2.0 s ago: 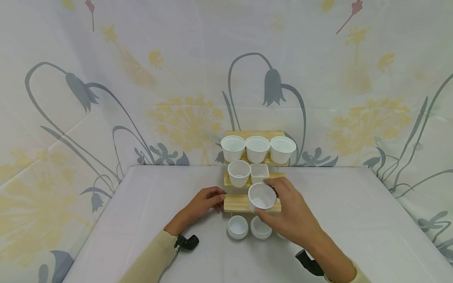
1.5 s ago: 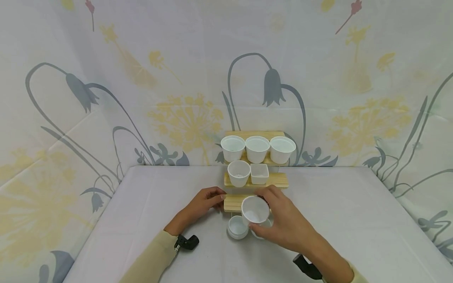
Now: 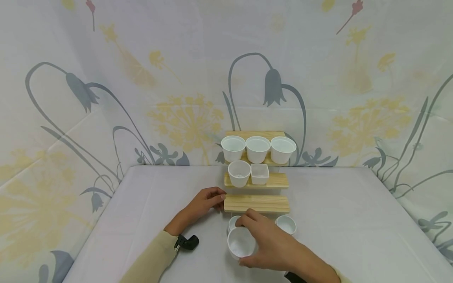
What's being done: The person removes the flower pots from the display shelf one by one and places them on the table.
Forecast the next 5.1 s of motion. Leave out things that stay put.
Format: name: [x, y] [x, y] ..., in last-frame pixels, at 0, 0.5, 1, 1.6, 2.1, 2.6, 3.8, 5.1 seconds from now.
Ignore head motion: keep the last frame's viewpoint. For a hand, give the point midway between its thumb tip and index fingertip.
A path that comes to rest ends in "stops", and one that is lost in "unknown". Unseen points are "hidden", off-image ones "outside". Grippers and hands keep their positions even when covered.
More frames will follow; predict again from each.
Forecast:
right hand: [239, 244] [238, 249] [238, 253] [236, 250] [234, 236] [239, 222] [254, 196] [265, 181]

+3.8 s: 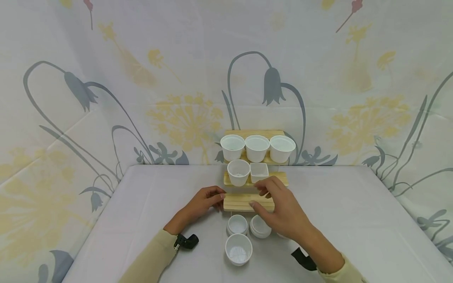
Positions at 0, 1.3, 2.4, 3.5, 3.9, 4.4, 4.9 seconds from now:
square white flower pot: [259, 172] [259, 172] [267, 177] [265, 191] [267, 199] [270, 211] [272, 219]
right hand: [254, 195] [265, 180] [270, 182] [268, 191] [271, 198] [273, 210] [274, 220]

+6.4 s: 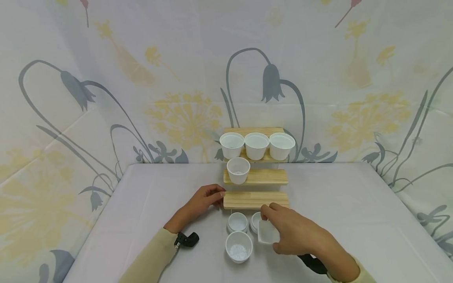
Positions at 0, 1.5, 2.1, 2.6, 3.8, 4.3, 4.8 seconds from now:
square white flower pot: [268, 232] [264, 247] stops
right hand: [272, 234] [268, 247] [267, 246] [260, 236] [254, 182] [251, 175] [245, 170]

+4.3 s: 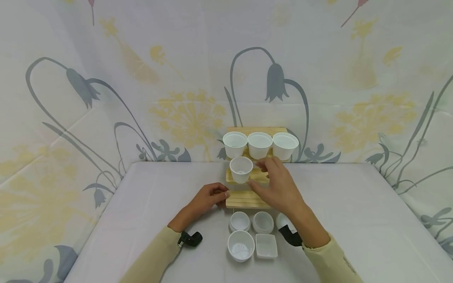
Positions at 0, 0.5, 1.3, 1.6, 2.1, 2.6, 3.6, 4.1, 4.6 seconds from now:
round white flower pot: [241, 170] [241, 170] [241, 169] [241, 169] [241, 169] [240, 170] [242, 177] [249, 182] [250, 186]
right hand: [254, 174] [248, 169] [246, 168] [244, 169] [243, 169] [243, 169] [243, 176] [250, 181] [251, 187]

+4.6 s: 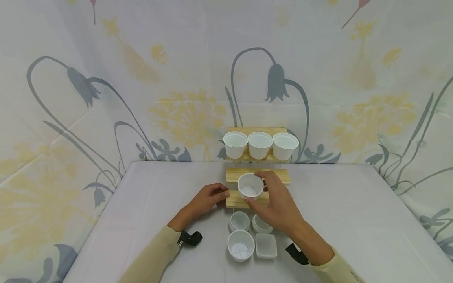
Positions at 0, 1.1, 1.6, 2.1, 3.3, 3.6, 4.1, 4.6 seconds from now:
round white flower pot: [251, 186] [266, 197] [273, 202] [281, 206] [293, 234] [294, 238] [294, 241] [292, 244]
right hand: [251, 187] [266, 197] [273, 201] [282, 206] [290, 232] [290, 237] [291, 241] [290, 245]

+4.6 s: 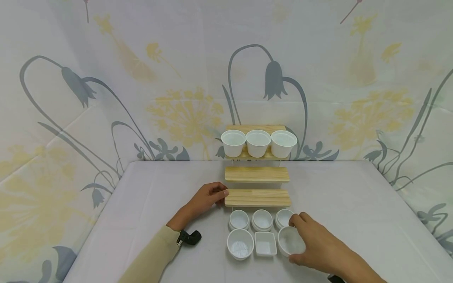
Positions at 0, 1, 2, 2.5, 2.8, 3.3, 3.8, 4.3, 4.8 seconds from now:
right hand: [289, 243] [291, 220] [312, 178] [309, 167] [308, 161] [304, 155] [301, 150] [298, 147] [290, 145]

